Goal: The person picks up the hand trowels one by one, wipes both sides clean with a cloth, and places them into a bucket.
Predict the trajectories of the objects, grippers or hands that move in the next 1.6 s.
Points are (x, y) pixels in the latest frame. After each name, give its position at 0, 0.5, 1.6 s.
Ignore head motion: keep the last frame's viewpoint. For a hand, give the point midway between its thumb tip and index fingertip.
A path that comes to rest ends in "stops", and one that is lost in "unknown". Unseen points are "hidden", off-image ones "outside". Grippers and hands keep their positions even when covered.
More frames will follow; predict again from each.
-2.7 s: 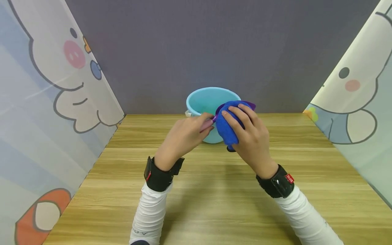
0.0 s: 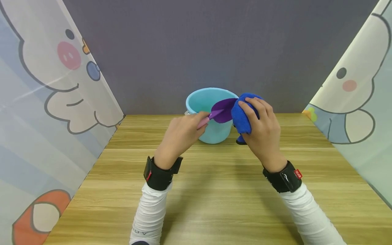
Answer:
purple trowel with pink handle: (220, 112) (209, 93) hidden
blue cloth: (246, 116) (252, 113) (254, 111)
left hand: (208, 119) (197, 101) (208, 109)
right hand: (241, 111) (249, 105) (251, 105)

